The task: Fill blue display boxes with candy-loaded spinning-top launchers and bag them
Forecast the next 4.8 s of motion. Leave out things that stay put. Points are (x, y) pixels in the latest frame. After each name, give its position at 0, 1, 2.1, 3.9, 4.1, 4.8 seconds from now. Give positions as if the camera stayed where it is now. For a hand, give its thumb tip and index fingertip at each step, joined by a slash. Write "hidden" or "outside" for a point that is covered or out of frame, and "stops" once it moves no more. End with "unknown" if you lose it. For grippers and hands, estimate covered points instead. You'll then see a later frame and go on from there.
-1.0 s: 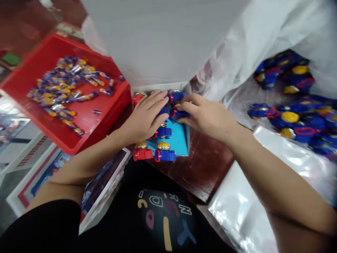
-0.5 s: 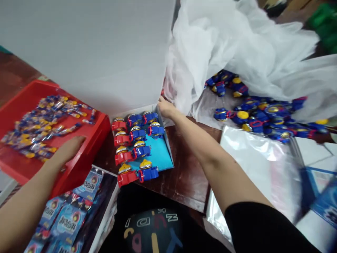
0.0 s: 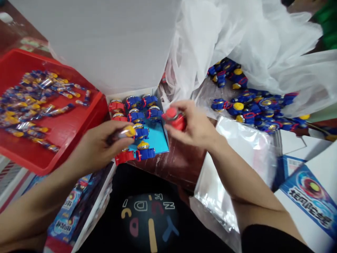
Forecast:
red spinning-top launcher: (175, 119) (188, 165) (164, 137) (160, 130) stops
red spinning-top launcher: hidden hidden hidden (207, 97) (199, 149) (194, 165)
wrapped candy stick: hidden hidden hidden hidden (118, 147) (164, 163)
right hand: (168, 125)/(168, 109) (173, 180)/(173, 152) (165, 137)/(161, 126) (191, 108)/(196, 87) (184, 162)/(194, 140) (179, 173)/(186, 154)

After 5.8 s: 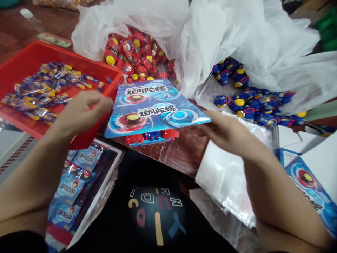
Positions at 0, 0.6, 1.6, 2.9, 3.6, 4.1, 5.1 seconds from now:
blue display box: (152, 114) (148, 107) (146, 106) (146, 120) stops
clear plastic bag: hidden hidden (224, 152) outside hidden hidden (142, 236)
left hand: (112, 95)/(113, 111) (121, 122)/(116, 122) (151, 140)/(162, 136) (203, 135)/(234, 72) unknown
right hand: (188, 129)/(183, 123) (175, 118)/(176, 118) (231, 144)/(246, 144) outside unknown

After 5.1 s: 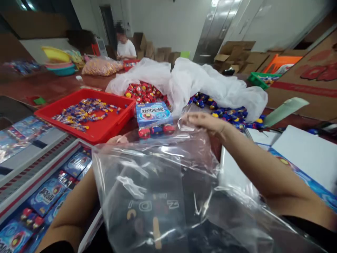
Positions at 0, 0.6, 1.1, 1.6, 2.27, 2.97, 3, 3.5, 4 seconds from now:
clear plastic bag: (158, 186) (163, 158) (164, 164) (168, 186) (162, 182) (169, 168) stops
left hand: (128, 142)/(128, 145) (145, 137)/(142, 126) (147, 145)/(144, 138) (151, 160)/(152, 139) (142, 161)/(143, 163) (148, 143)/(145, 144) (147, 143)/(145, 144) (148, 137)/(147, 137) (151, 137)/(153, 136)
right hand: (186, 120)/(187, 121) (173, 142)/(176, 135) (169, 148)/(171, 137) (182, 174)/(196, 151) unknown

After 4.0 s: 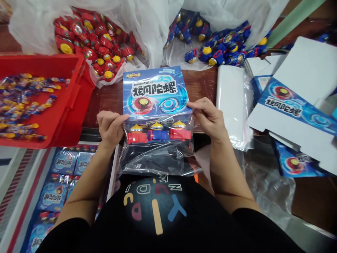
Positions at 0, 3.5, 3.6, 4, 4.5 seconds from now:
blue display box: (156, 102) (158, 55) (157, 54) (156, 34) hidden
clear plastic bag: (157, 148) (160, 75) (159, 73) (166, 27) outside
left hand: (122, 120)/(126, 115) (111, 74)/(115, 79) (106, 62)/(111, 75) (84, 40)/(92, 46) unknown
right hand: (194, 110)/(187, 105) (196, 9)/(197, 33) (190, 10)/(199, 23) outside outside

